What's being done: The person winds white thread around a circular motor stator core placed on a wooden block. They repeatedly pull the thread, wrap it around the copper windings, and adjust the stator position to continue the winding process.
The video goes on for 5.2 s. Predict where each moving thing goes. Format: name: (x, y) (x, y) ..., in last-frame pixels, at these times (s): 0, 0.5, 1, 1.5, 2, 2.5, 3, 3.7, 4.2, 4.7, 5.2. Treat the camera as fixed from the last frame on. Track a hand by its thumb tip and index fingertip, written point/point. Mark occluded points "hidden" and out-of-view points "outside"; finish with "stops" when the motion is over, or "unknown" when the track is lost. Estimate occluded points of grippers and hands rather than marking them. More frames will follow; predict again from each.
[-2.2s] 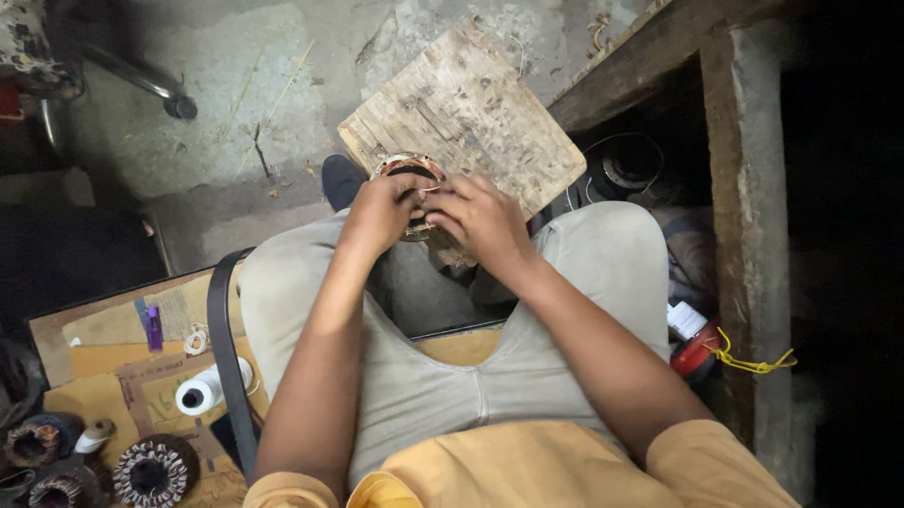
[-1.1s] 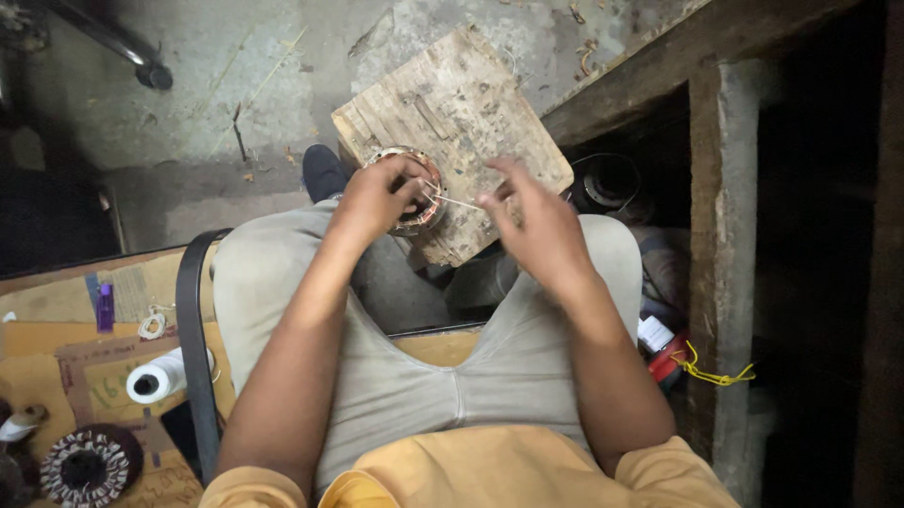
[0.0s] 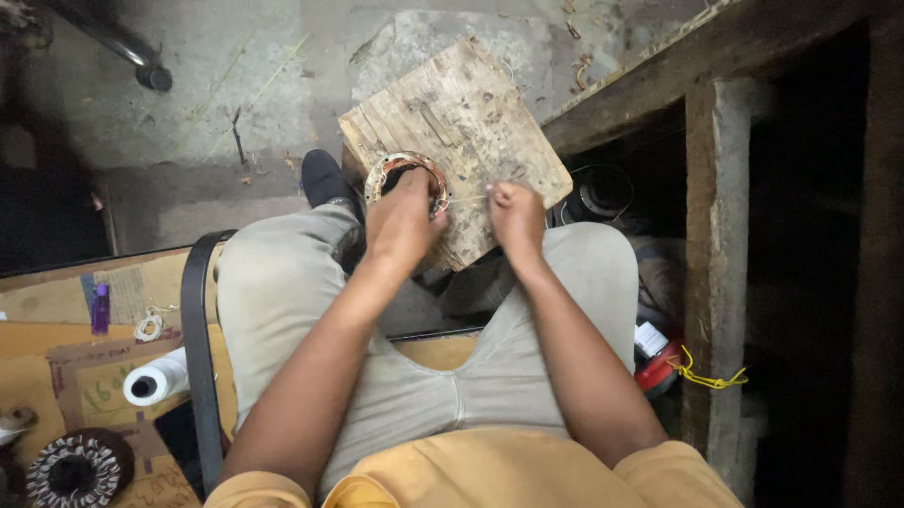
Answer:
length of white thread: (470, 199) (473, 178) (479, 181) (491, 172) (489, 176) (515, 183) (478, 210) (464, 193) (473, 187) (424, 100) (452, 167)
left hand: (443, 213)/(424, 185) (441, 215)/(429, 198) (448, 202)/(440, 189) (451, 189)/(444, 183) (453, 192)/(446, 184) (452, 192)/(444, 187) (455, 191)/(448, 181) (450, 211)/(426, 150) (451, 213)/(429, 145) (446, 218)/(433, 152) (456, 190)/(431, 152)
right hand: (490, 184)/(502, 204) (469, 171)/(510, 199) (504, 163)/(536, 177) (525, 155)/(526, 143) (515, 161)/(536, 117) (612, 142)/(605, 145) (497, 198)/(488, 203) (527, 156)/(523, 178) (504, 141)/(496, 168) (440, 89)/(448, 117) (462, 86)/(470, 117)

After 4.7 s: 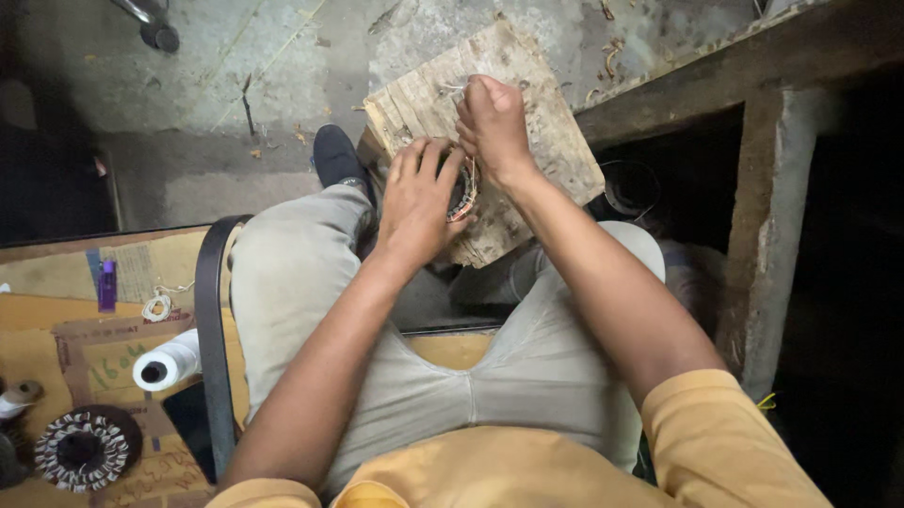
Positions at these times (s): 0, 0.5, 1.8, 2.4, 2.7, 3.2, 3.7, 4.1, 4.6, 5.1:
copper-wound motor stator: (436, 185) (443, 181) (449, 196) stops
length of white thread: (455, 89) (480, 163) (528, 202) (510, 196) (504, 196) (486, 197) (482, 206) (474, 200) (503, 218) (494, 215)
left hand: (469, 218)/(462, 148) (485, 190)/(460, 147) (476, 200)/(470, 182) (466, 199)/(457, 193) (463, 199)/(458, 194) (456, 203)/(455, 200) (462, 203)/(462, 189) (461, 201)/(461, 189) (477, 202)/(479, 190) (488, 208)/(485, 199)
right hand: (474, 77)/(480, 109) (498, 76)/(505, 111) (587, 188)/(579, 169) (520, 239)/(524, 228) (514, 238)/(516, 229) (497, 233)/(501, 222) (490, 229)/(507, 212) (479, 220)/(485, 206) (560, 185)/(552, 182) (504, 224)/(511, 227)

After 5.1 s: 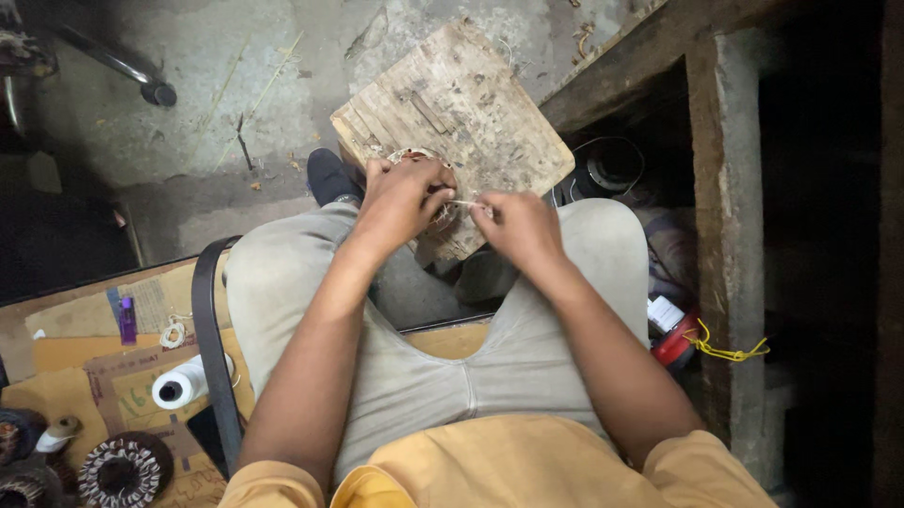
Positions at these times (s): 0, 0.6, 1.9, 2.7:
length of white thread: (465, 203) (464, 206) (463, 202) (455, 175)
left hand: (451, 195)/(447, 187) (454, 214)/(445, 188) (455, 212)/(445, 204) (445, 209)/(448, 216)
right hand: (475, 210)/(484, 213) (471, 202)/(489, 227) (467, 195)/(466, 204) (452, 123)/(458, 155)

